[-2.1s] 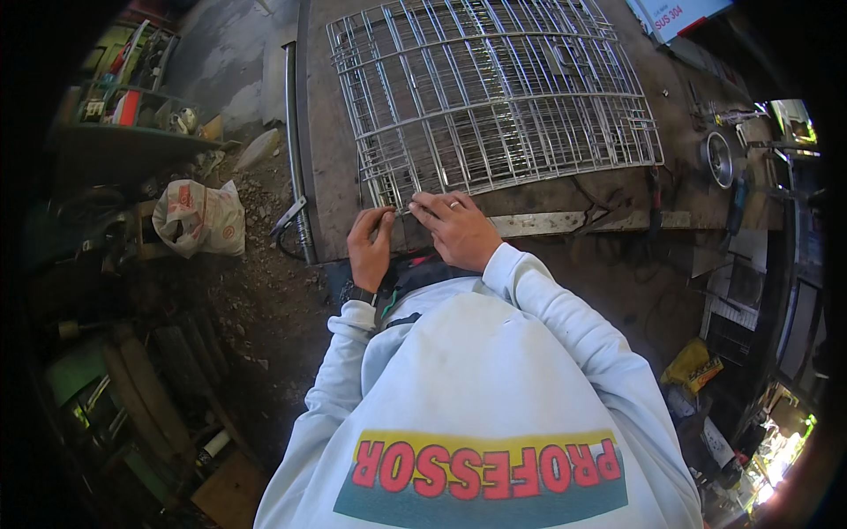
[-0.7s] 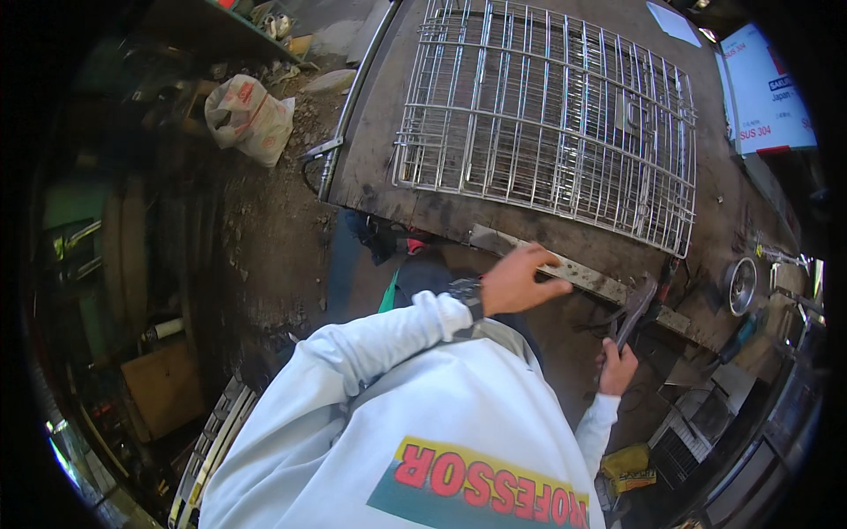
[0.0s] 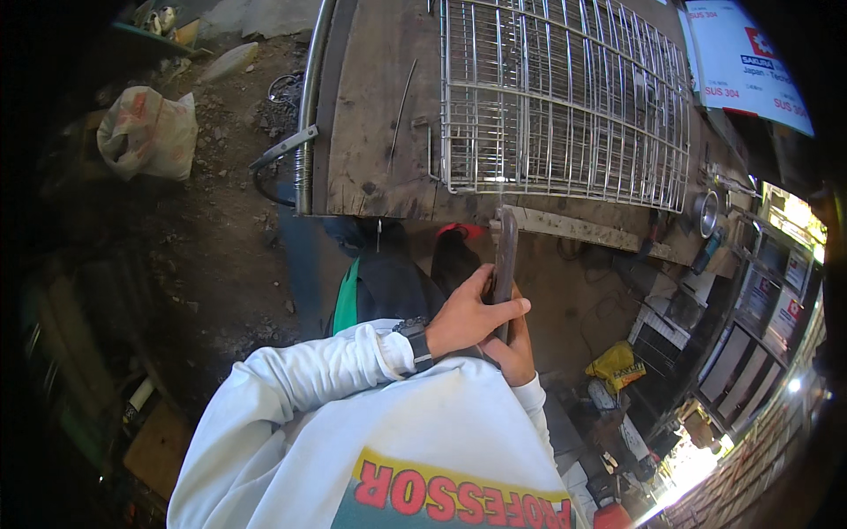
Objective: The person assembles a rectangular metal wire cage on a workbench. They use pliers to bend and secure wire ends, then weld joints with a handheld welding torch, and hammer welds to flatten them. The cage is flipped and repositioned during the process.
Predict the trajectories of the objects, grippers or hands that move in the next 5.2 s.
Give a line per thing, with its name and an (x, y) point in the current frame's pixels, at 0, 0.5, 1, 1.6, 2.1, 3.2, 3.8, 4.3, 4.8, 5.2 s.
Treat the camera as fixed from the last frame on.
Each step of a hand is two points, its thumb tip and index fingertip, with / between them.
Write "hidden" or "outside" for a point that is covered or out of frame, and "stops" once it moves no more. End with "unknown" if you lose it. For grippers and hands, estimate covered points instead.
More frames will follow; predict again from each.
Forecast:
rusty locking pliers: (504, 268) (466, 254) (469, 250) (468, 250) (470, 250) (472, 255) (494, 258) (475, 259) (460, 242) (463, 240)
left hand: (525, 305)/(510, 279) (504, 278)/(493, 262) (507, 269)/(496, 261) (498, 288)/(487, 278) (497, 285)/(487, 287) (491, 292)/(486, 272) (495, 299)/(487, 272) (493, 289)/(472, 263) (467, 266)/(454, 236) (471, 270)/(454, 240)
right hand: (480, 338)/(503, 277) (465, 318)/(472, 281) (469, 322)/(469, 294) (458, 345)/(458, 299) (464, 345)/(464, 312) (478, 349)/(468, 322) (479, 321)/(475, 297) (456, 315)/(470, 268) (431, 281)/(447, 240) (432, 291)/(450, 252)

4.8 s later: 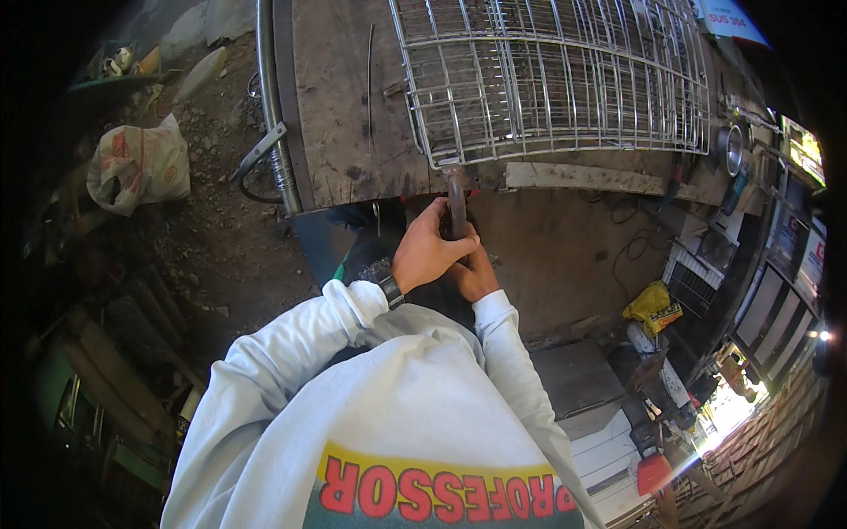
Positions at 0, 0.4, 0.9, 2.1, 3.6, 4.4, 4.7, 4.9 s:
rusty locking pliers: (458, 220) (461, 218) (464, 222) (445, 222) (519, 256) (490, 236) (500, 238) (499, 237)
folded metal wire cage: (559, 53) (559, 53) (559, 53) (559, 53) (562, 48) (562, 35) (564, 34) (557, 31)
left hand: (474, 240)/(456, 207) (478, 244)/(457, 212) (484, 246)/(467, 229) (466, 233)/(461, 215) (437, 157)/(432, 149) (440, 155)/(432, 150) (446, 159)/(437, 150) (447, 159)/(431, 151)
right hand: (440, 259)/(451, 211) (442, 270)/(456, 223) (446, 269)/(462, 232) (462, 262)/(455, 245) (493, 320)/(482, 260) (488, 298)/(480, 262) (500, 300)/(488, 270) (499, 302)/(485, 273)

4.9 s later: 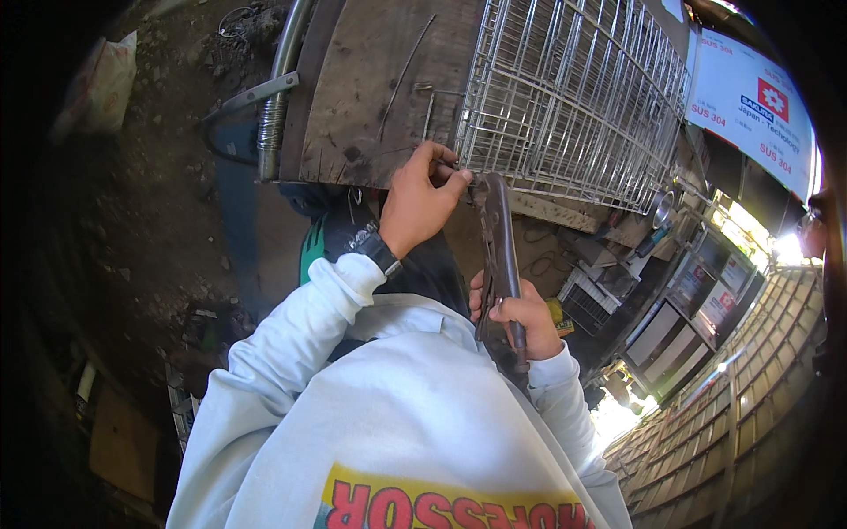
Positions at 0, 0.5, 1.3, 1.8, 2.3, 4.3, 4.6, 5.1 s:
rusty locking pliers: (500, 257) (497, 260) (484, 259) (484, 260) (483, 259) (500, 278) (495, 262) (492, 262)
left hand: (468, 174)/(447, 159) (518, 377)/(493, 336) (496, 357)/(479, 313) (512, 259)/(495, 278) (510, 256)/(500, 272) (493, 265)/(499, 256) (496, 260)/(503, 252) (489, 315)/(506, 287)
right hand: (499, 312)/(474, 284) (489, 320)/(472, 291) (477, 323)/(464, 288) (475, 308)/(463, 283) (491, 356)/(464, 362) (521, 342)/(504, 346) (500, 342)/(510, 330) (489, 333)/(469, 275)

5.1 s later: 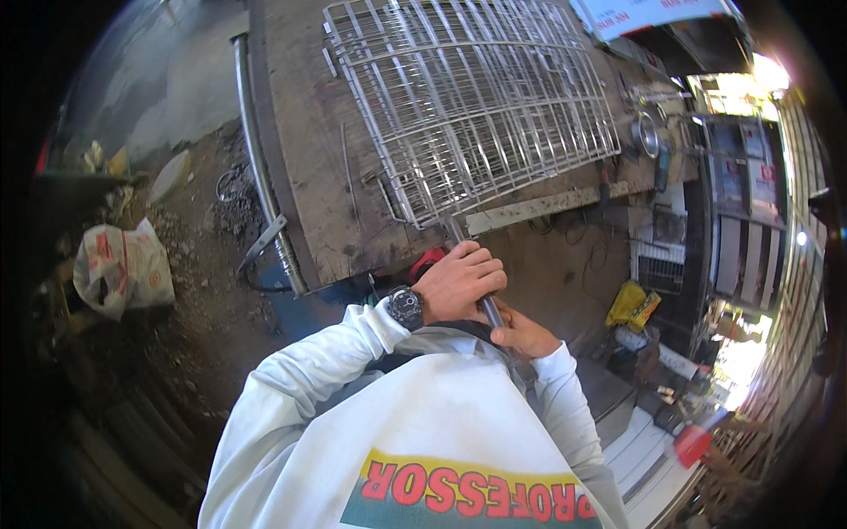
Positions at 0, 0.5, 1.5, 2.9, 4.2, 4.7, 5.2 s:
rusty locking pliers: (475, 275) (482, 286) (471, 215) (470, 279) (472, 267) (480, 270) (500, 296)
left hand: (497, 318)/(494, 288) (453, 295)/(438, 274) (459, 201)/(496, 218) (490, 283)/(478, 272) (498, 277)/(480, 269) (505, 279)/(483, 270) (428, 231)/(419, 219)
right hand: (495, 331)/(474, 295) (504, 325)/(480, 299) (492, 190)/(477, 225) (496, 324)/(494, 311) (513, 326)/(506, 311) (479, 348)/(474, 287) (511, 342)/(489, 304)

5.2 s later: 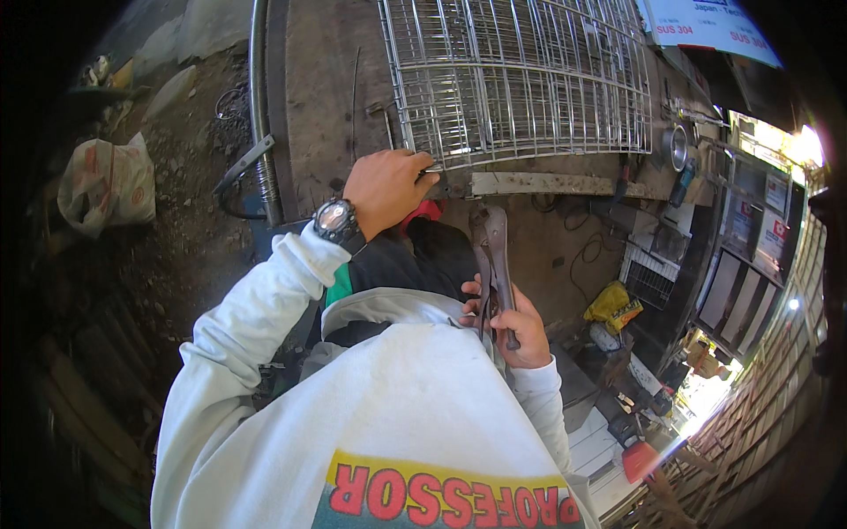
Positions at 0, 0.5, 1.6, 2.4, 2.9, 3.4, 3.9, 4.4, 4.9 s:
rusty locking pliers: (495, 268) (485, 255) (492, 217) (487, 183) (487, 237) (482, 237) (466, 252) (445, 228) (485, 212)
folded metal wire cage: (527, 69) (525, 66) (506, 58) (506, 58) (506, 58) (506, 58) (531, 55) (524, 60) (524, 60)
left hand: (431, 179)/(424, 164) (430, 178)/(424, 164) (501, 201)/(495, 229) (487, 154)/(520, 191) (501, 227)/(491, 235) (503, 243)/(501, 253) (494, 251)/(481, 235) (469, 251)/(475, 236) (514, 235)/(514, 214)
right hand: (497, 323)/(480, 275) (494, 319)/(479, 273) (522, 274)/(499, 249) (513, 194)/(492, 213) (486, 307)/(478, 300) (477, 305)/(479, 289) (483, 322)/(470, 314) (480, 301)/(485, 281) (516, 304)/(502, 313)

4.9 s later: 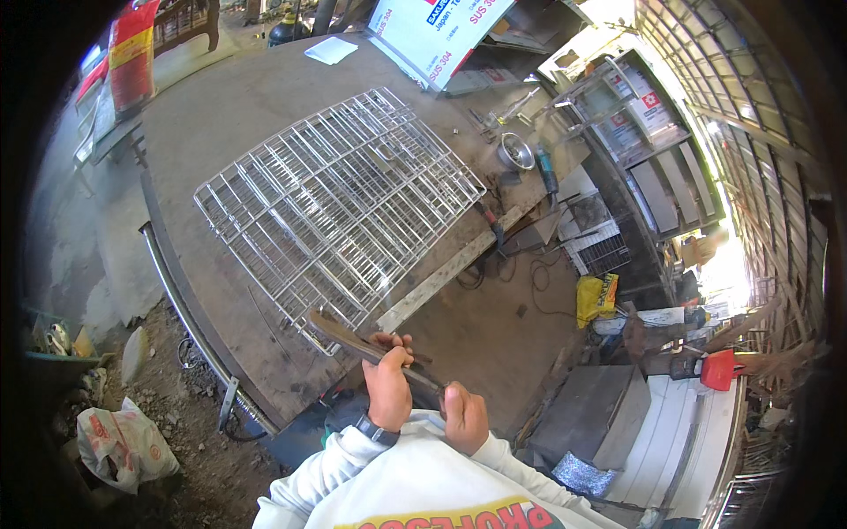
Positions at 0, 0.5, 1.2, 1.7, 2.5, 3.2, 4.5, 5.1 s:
rusty locking pliers: (375, 354) (389, 349) (395, 369) (398, 366) (390, 376) (383, 370) stops
left hand: (402, 354)/(392, 342) (414, 353)/(401, 344) (416, 365)/(416, 371) (412, 364)/(408, 376) (404, 377)/(399, 374) (399, 360)/(386, 351) (404, 376)/(388, 377) (401, 375)/(387, 375)
right hand: (440, 392)/(439, 403) (457, 397)/(451, 412) (432, 415)/(417, 388) (426, 412)/(414, 392) (423, 402)/(419, 394) (446, 399)/(448, 418) (412, 409)/(406, 383) (400, 408)/(399, 387)

